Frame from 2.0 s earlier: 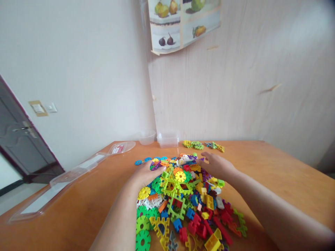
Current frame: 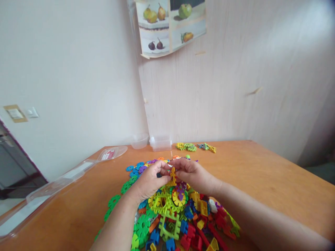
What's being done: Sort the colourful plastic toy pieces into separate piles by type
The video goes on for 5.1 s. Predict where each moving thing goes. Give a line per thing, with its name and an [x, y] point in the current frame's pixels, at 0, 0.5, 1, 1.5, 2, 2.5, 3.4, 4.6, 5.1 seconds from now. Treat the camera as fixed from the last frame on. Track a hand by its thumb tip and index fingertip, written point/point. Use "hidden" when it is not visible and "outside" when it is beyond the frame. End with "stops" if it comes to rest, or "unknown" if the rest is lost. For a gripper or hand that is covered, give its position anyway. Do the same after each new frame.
yellow toothed piece: [173, 176] [174, 171] [214, 149] [210, 148] stops
dark purple toothed piece: hidden hidden [194, 162] [194, 162] [194, 162] [192, 160] [213, 148] stops
dark purple toothed piece: hidden hidden hidden hidden hidden hidden hidden [186, 163] [203, 148]
left hand: [171, 178]/[171, 170] [169, 169]/[168, 165] [165, 167]/[165, 167] [165, 168]/[165, 169] [166, 169]/[166, 167] [167, 169]/[166, 168] stops
right hand: [178, 177]/[167, 168] [180, 169]/[177, 168] [215, 148]/[215, 148] [213, 152]/[212, 150] [204, 158]/[198, 156] [199, 162]/[196, 164] [214, 153]/[213, 150] [189, 166]/[184, 166] [204, 150]/[203, 154]

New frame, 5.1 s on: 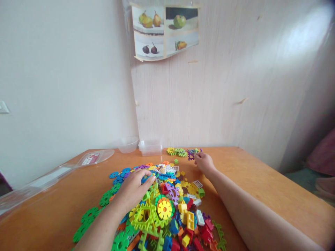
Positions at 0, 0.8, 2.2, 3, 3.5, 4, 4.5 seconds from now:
light purple triangular piece: [172, 192] [172, 192] [172, 192] [172, 192] [172, 192] [171, 192] [191, 152]
left hand: [154, 176]/[153, 178] [155, 176]/[153, 178] [154, 175]/[154, 181] [151, 172]/[152, 175] [156, 178]/[159, 175] [160, 185]/[163, 177] [160, 185]/[162, 180]
right hand: [194, 157]/[193, 160] [202, 156]/[202, 153] [177, 162]/[176, 167] [176, 162]/[174, 166] [169, 170]/[168, 173] [170, 199]/[171, 191] [190, 150]/[192, 152]

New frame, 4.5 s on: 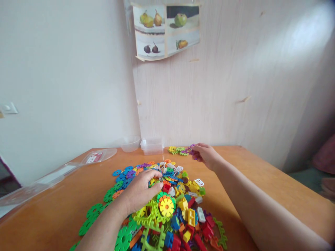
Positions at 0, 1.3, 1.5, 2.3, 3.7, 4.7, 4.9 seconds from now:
light purple triangular piece: [193, 151] [205, 159] stops
small red block: [166, 186] [166, 186] [166, 186] [164, 184] [109, 156] [84, 183] [84, 183]
left hand: [162, 183]/[163, 178] [146, 171]/[146, 171] [144, 174]/[145, 173] [157, 186]/[159, 184] [119, 155]/[118, 154] [88, 179]/[88, 175] [95, 174]/[96, 169]
right hand: [191, 148]/[193, 150] [182, 166]/[181, 165] [172, 177]/[170, 176] [169, 185]/[166, 185] [198, 169]/[199, 174] stops

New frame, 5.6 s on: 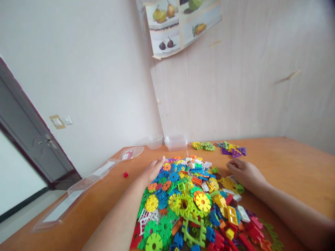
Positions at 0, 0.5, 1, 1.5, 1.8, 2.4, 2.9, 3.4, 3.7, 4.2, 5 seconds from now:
orange ladder-shaped piece: [196, 181] [196, 181] [197, 181] [143, 163] [137, 169] [130, 172] stops
small orange piece: hidden hidden hidden hidden hidden hidden [180, 171] [164, 161] [130, 165] [135, 170] [135, 170]
left hand: [166, 157]/[170, 162] [190, 171]/[192, 169] [196, 182]/[199, 181] [144, 165]/[143, 166] [136, 171]/[136, 172] [159, 161]/[161, 160] [181, 173]/[183, 174] [164, 164]/[165, 163] [142, 168]/[143, 169] [161, 162]/[162, 162] [205, 187]/[212, 184]
right hand: [228, 165]/[230, 170] [229, 165]/[230, 170] [229, 166]/[230, 170] [228, 166]/[230, 171] [228, 166]/[230, 171] [228, 166]/[229, 170] [227, 166]/[229, 171] [226, 166]/[230, 173] [226, 167]/[231, 173] [226, 166]/[230, 173] [214, 166]/[213, 170]

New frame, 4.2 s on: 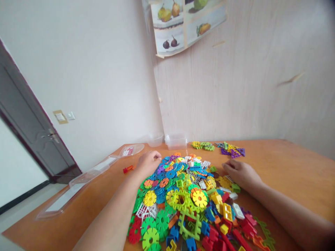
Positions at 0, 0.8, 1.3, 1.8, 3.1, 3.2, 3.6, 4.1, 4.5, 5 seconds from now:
heap of mixed plastic toy pieces: [187, 204] [187, 204] [187, 204] [187, 204] [187, 204] [186, 202] [183, 196] [187, 196] stops
small white block: [203, 185] [203, 185] [202, 185] [175, 157] [138, 162] stops
left hand: [160, 159]/[162, 159] [203, 184]/[209, 182] [202, 186]/[204, 187] [176, 157]/[176, 156] outside outside [226, 212]/[222, 201] [190, 169]/[188, 165] [178, 152]/[180, 157] [173, 148]/[179, 149]
right hand: [224, 166]/[228, 173] [213, 165]/[211, 169] [210, 167]/[208, 170] [210, 168]/[209, 172] stops

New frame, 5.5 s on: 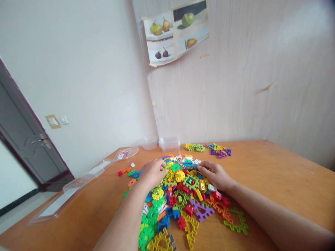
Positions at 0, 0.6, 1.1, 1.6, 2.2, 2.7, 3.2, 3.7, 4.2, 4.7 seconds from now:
yellow toothed piece: [164, 169] [175, 166] [208, 146] [218, 150] stops
lime green toothed piece: hidden hidden hidden [155, 182] [155, 179] [169, 169] [203, 150] [198, 150] stops
left hand: [166, 171]/[166, 169] [169, 161]/[168, 159] [161, 163]/[160, 162] [152, 176]/[152, 176] [155, 181]/[155, 179] [169, 169]/[167, 168] [166, 167]/[165, 168] [165, 168]/[164, 169] [167, 183]/[168, 175] [166, 180]/[168, 180]
right hand: [199, 168]/[199, 172] [184, 166]/[183, 167] [210, 147]/[210, 148] [219, 149]/[218, 148] [192, 154]/[191, 155] [171, 171]/[172, 169] [204, 150]/[207, 150] [203, 151]/[206, 150] [193, 150]/[195, 151] [179, 168]/[175, 166]

